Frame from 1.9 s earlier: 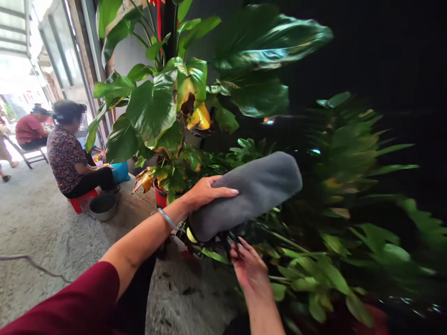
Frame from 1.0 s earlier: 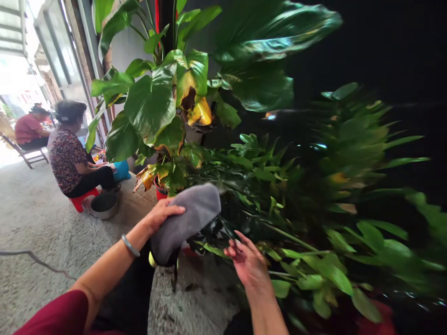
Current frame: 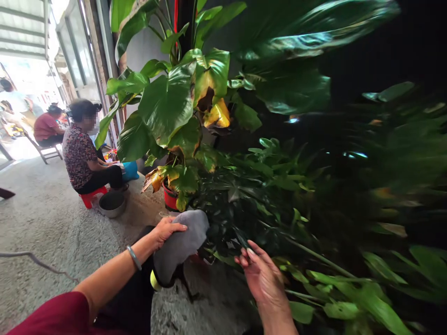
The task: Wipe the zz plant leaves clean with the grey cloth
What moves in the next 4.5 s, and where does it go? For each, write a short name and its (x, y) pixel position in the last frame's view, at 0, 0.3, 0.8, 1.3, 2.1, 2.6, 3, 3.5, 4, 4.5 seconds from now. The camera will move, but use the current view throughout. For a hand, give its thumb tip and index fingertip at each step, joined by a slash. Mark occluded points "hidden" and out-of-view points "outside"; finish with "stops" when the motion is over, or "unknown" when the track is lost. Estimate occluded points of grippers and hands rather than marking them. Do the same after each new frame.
grey cloth with yellow underside: (179, 246) (194, 195) (204, 186) (237, 194) (227, 252) (222, 245) (190, 178) (187, 190) (184, 203) (188, 278)
left hand: (188, 226)/(187, 225) (193, 192)/(190, 190) (198, 185)/(196, 182) (227, 196)/(226, 190) (247, 243)/(244, 239) (237, 235)/(232, 228) (189, 177)/(189, 175) (183, 186)/(184, 183) (180, 186)/(183, 186) (196, 261)/(197, 258)
right hand: (248, 250)/(249, 242) (248, 249)/(250, 243) (251, 251)/(253, 244) (254, 255)/(255, 248) (252, 260)/(261, 260) unknown

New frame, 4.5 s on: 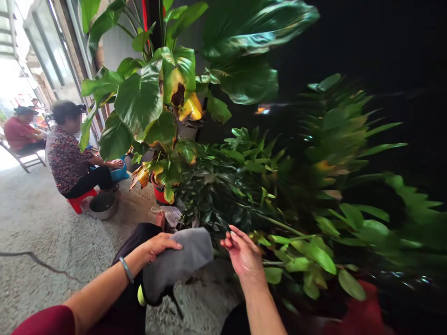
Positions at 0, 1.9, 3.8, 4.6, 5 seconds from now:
grey cloth with yellow underside: (176, 262) hidden (217, 255) (193, 261) (195, 260)
right hand: (230, 233)/(230, 228) (226, 240)/(227, 232) (224, 235)/(228, 226) (206, 234)/(208, 230) (199, 230)/(200, 228)

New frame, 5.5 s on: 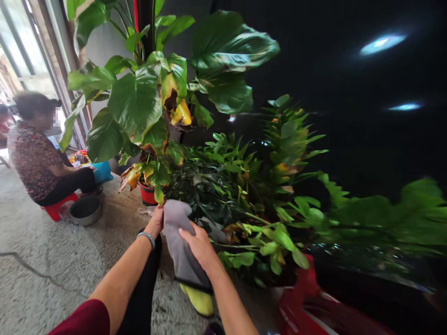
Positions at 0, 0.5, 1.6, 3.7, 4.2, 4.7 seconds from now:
grey cloth with yellow underside: (186, 251) (183, 242) (193, 266) (177, 253) (178, 258) (178, 264)
right hand: (180, 225)/(177, 220) (178, 220)/(175, 216) (199, 236)/(197, 235) (172, 226)/(171, 226) (174, 231)/(172, 232) (174, 232)/(173, 233)

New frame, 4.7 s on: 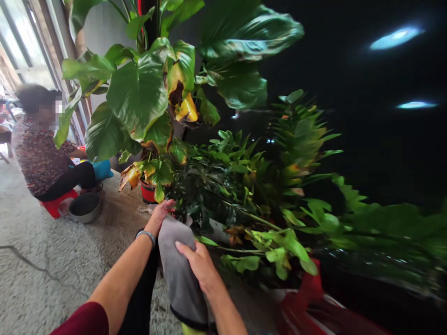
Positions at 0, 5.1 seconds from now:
grey cloth with yellow underside: (182, 272) outside
left hand: (168, 201)/(173, 201) (203, 237)/(204, 239)
right hand: (177, 237)/(176, 237) outside

